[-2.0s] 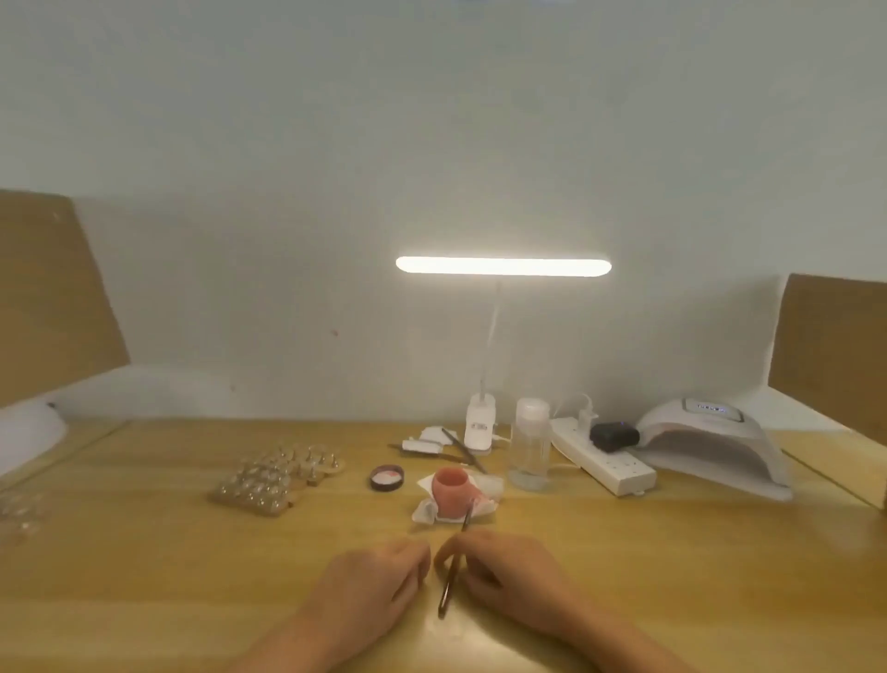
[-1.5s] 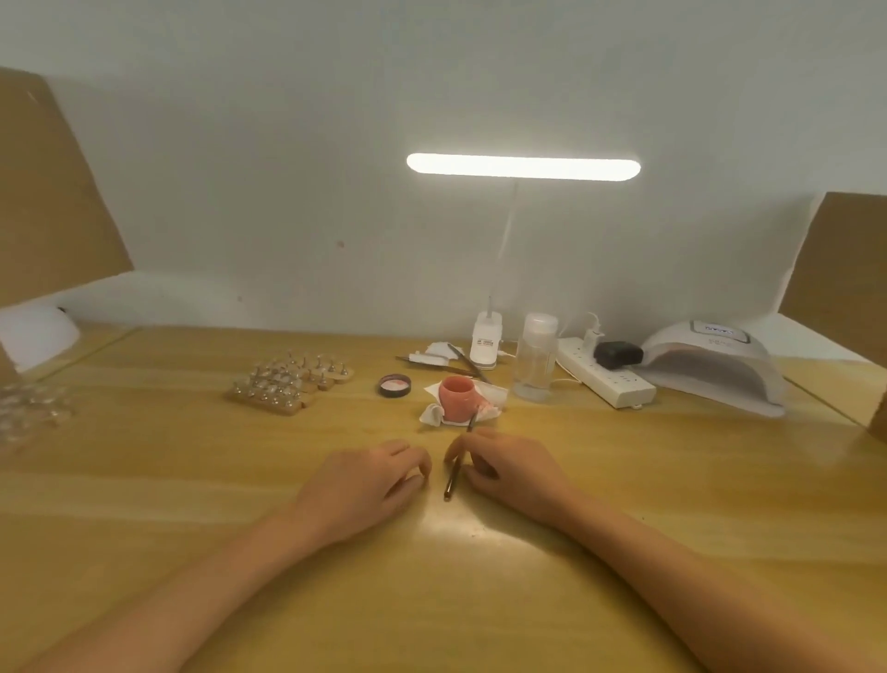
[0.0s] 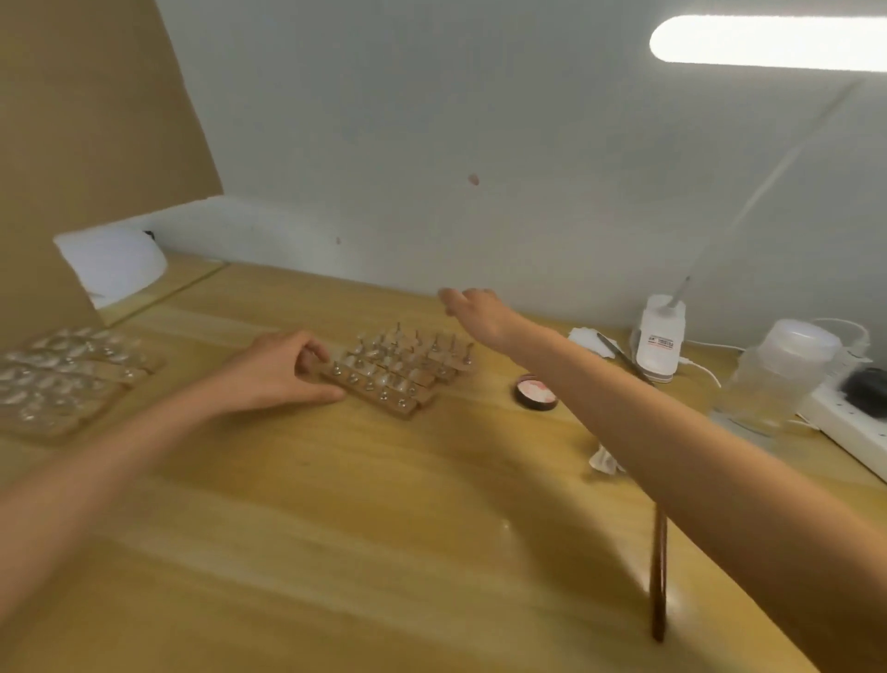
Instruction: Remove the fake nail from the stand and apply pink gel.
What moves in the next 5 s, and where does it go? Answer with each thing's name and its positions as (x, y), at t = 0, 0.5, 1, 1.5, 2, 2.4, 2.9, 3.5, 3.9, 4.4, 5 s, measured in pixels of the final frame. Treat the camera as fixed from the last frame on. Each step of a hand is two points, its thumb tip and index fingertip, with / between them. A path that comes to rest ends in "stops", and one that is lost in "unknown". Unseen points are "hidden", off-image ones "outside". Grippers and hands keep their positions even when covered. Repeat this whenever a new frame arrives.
brown-handled nail brush: (660, 541) (660, 541) (660, 541) (730, 594) (834, 403) (773, 424) (768, 418) (716, 400) (738, 394) (748, 410) (752, 410)
wooden nail stand strip: (369, 395) (387, 416) (408, 457) (591, 531) (687, 570) (693, 568) (695, 568) (684, 564) stops
large fake nail on metal peg: (337, 366) (344, 396) (358, 437) (537, 493) (632, 532) (638, 533) (639, 535) (632, 401) (620, 401) (627, 414) (618, 415)
fake nail on metal peg: (352, 375) (366, 400) (384, 443) (562, 505) (659, 545) stops
left hand: (342, 394)/(328, 357) (373, 418)/(334, 391) (380, 476)/(350, 443) (553, 535)/(533, 496) (644, 566)/(633, 524) (644, 555)/(638, 541) (649, 551)/(640, 544) (642, 415)/(631, 408) (623, 411)/(616, 405) (622, 423)/(614, 421) (630, 424)/(616, 418)
right hand: (443, 291)/(450, 316) (397, 303)/(412, 348) (547, 394)/(505, 396) (751, 605)/(733, 604) (884, 380)/outside (808, 412)/(808, 416) (796, 397)/(795, 406) (712, 385)/(718, 391) (763, 370)/(764, 384) (783, 390)/(778, 400) (792, 398)/(773, 402)

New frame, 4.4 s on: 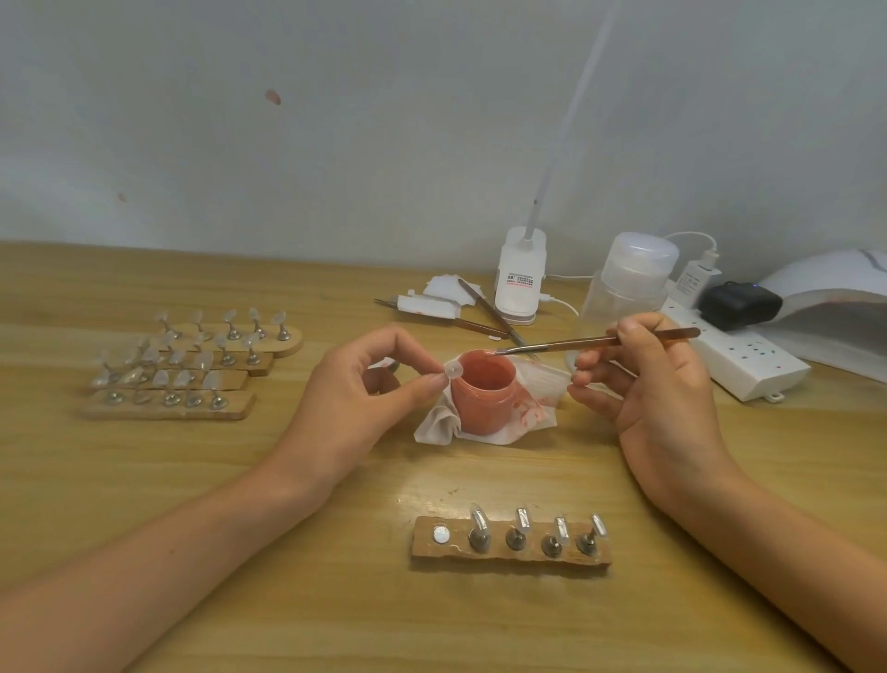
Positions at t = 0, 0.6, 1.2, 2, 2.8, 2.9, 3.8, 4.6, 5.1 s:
brown-handled nail brush: (595, 343) (600, 342) (586, 374) (572, 384) (580, 384) (577, 381) (586, 381) (580, 382) (580, 385)
large fake nail on metal peg: (452, 369) (426, 374) (452, 418) (456, 424) (457, 425) (458, 427) (455, 419) stops
left hand: (448, 381)/(437, 380) (438, 383)/(429, 377) (466, 427)/(458, 419) (467, 439)/(459, 427) (472, 443)/(464, 426) (471, 441)/(462, 429) (463, 435)/(459, 425) (464, 437)/(459, 421) (470, 430)/(462, 417)
right hand: (622, 314)/(617, 326) (632, 321)/(615, 329) (622, 349)/(611, 367) (607, 358)/(600, 373) (614, 354)/(611, 373) (612, 354)/(605, 371) (612, 348)/(615, 372) (609, 348)/(614, 372) (605, 352)/(608, 373)

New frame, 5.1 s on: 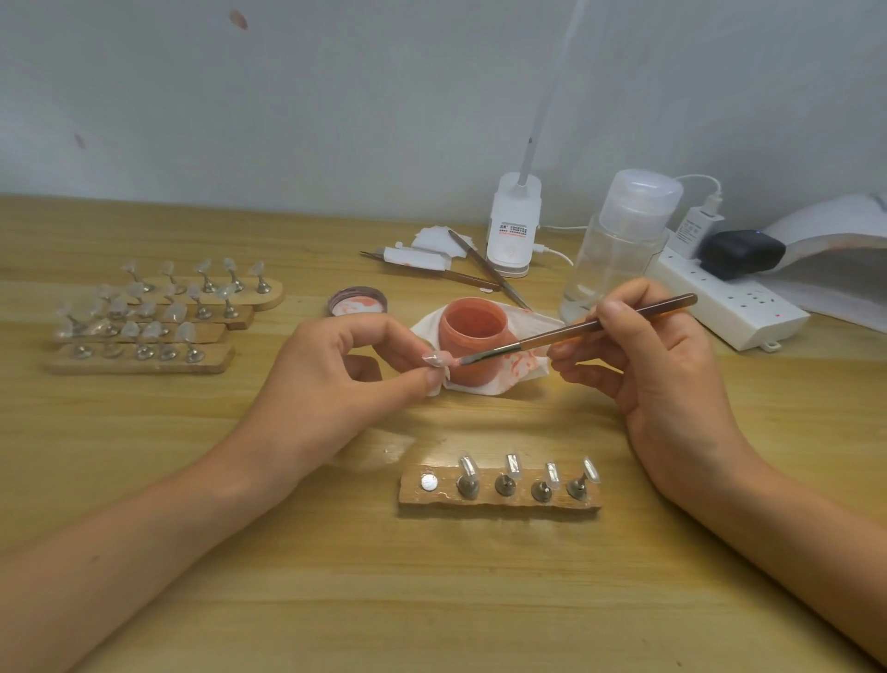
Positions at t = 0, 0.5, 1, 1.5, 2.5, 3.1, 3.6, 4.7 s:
brown-handled nail brush: (574, 330) (593, 315) (580, 324) (568, 333) stops
large fake nail on metal peg: (437, 362) (427, 349) (434, 363) (447, 382) (448, 376) (450, 373) (448, 372) (437, 367)
left hand: (457, 375)/(449, 363) (448, 364)/(434, 352) (453, 374)/(435, 361) (458, 398)/(441, 384) (464, 395)/(441, 382) (462, 392)/(437, 383) (454, 392)/(431, 387) (454, 379)/(432, 379)
right hand: (602, 294)/(604, 317) (632, 288)/(632, 309) (615, 287)/(616, 310) (604, 295)/(597, 317) stops

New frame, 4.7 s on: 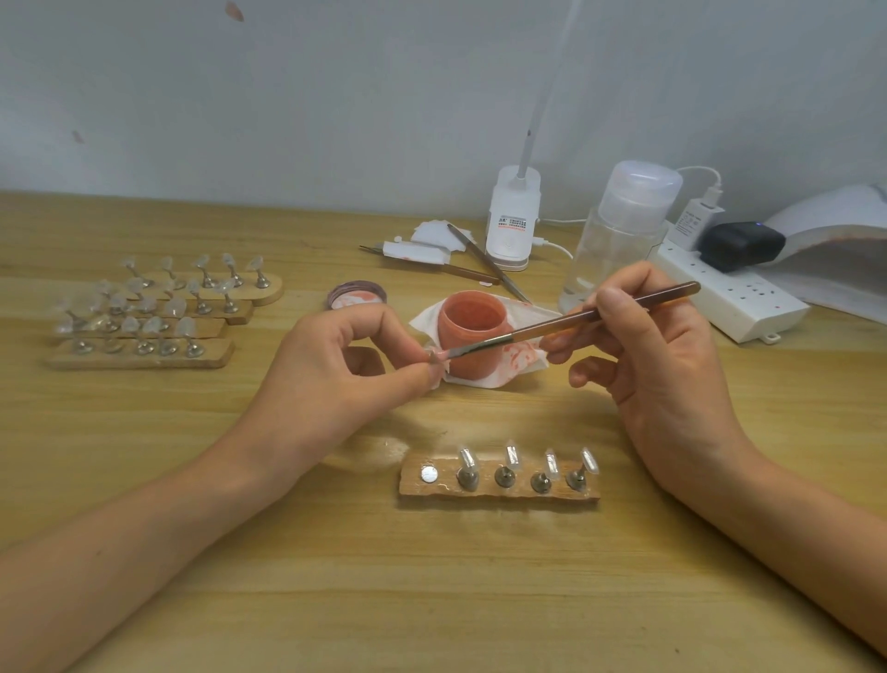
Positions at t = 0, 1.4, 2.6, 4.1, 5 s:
brown-handled nail brush: (568, 322) (572, 321) (572, 322) (596, 315) (599, 312)
large fake nail on metal peg: (437, 359) (443, 359) (447, 362) (416, 385) (427, 463)
left hand: (454, 372)/(431, 372) (466, 387)/(433, 368) (472, 373)/(437, 364) (448, 391)/(432, 384) (453, 509)/(457, 434)
right hand: (602, 283)/(598, 304) (607, 281)/(601, 306) (608, 283)/(602, 306) (626, 280)/(631, 299) (628, 280)/(635, 298)

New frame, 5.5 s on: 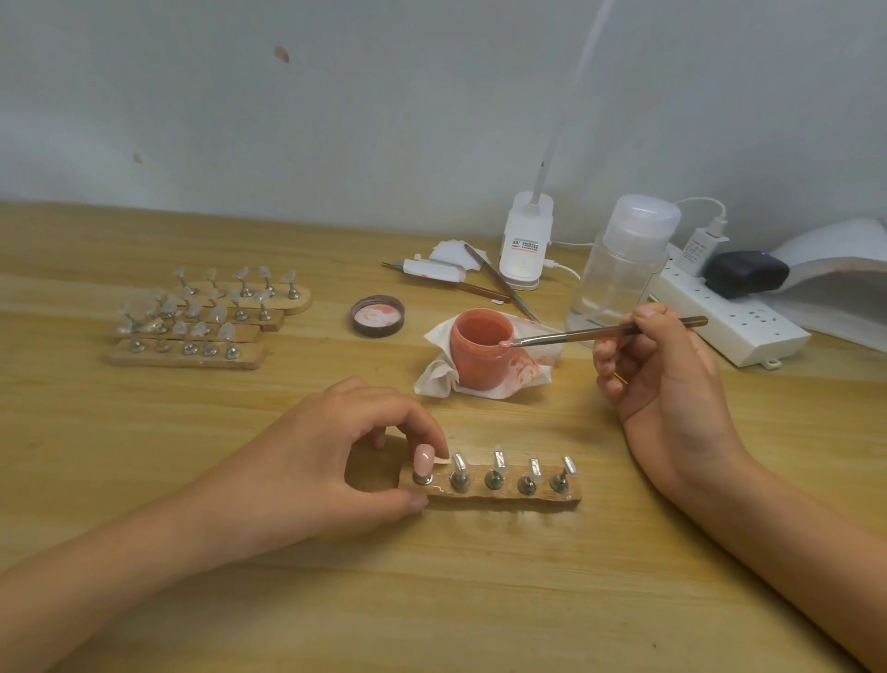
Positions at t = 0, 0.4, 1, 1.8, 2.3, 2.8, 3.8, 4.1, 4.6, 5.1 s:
brown-handled nail brush: (603, 333) (600, 332) (618, 292) (560, 288) (574, 286) (594, 303) (592, 303) (573, 308) (576, 313) (574, 316)
fake nail on metal peg: (460, 472) (459, 464) (456, 479) (386, 391) (366, 447) (358, 434) (448, 322) (455, 326) (455, 331) (458, 333)
left hand: (432, 512)/(447, 463) (471, 487)/(465, 476) (474, 496)/(459, 487) (428, 412)/(404, 402) (409, 452)/(379, 469) (394, 463)/(366, 463) (455, 330)/(447, 324) (454, 338)/(453, 329) stops
right hand: (630, 305)/(636, 322) (628, 306)/(633, 323) (645, 258)/(644, 277) (554, 264)/(564, 278) (586, 254)/(585, 272) (622, 275)/(612, 293) (618, 276)/(619, 295) (609, 285)/(605, 304) stops

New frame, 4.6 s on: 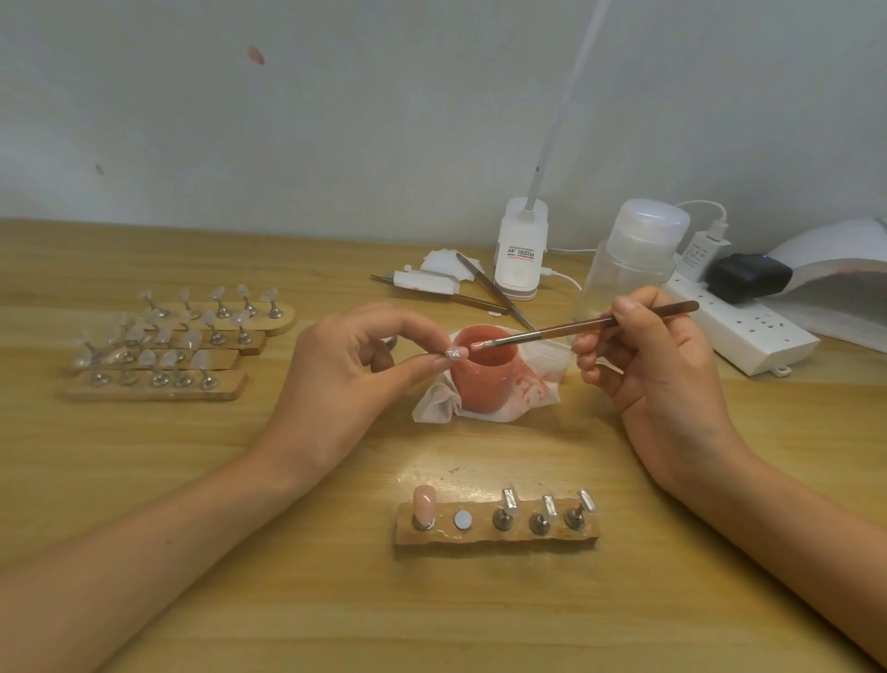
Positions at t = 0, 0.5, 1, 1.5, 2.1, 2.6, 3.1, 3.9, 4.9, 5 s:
fake nail on metal peg: (456, 354) (460, 355) (458, 357) (458, 353) (459, 347) (459, 350) (460, 349) (448, 337) (467, 356) (470, 359)
right hand: (617, 296)/(617, 319) (611, 295)/(614, 319) (613, 291)/(614, 316) (617, 291)/(622, 315) (619, 290)/(622, 314) (613, 296)/(614, 316) (624, 290)/(624, 313) (631, 295)/(638, 316) (639, 293)/(635, 317) (633, 296)/(629, 319)

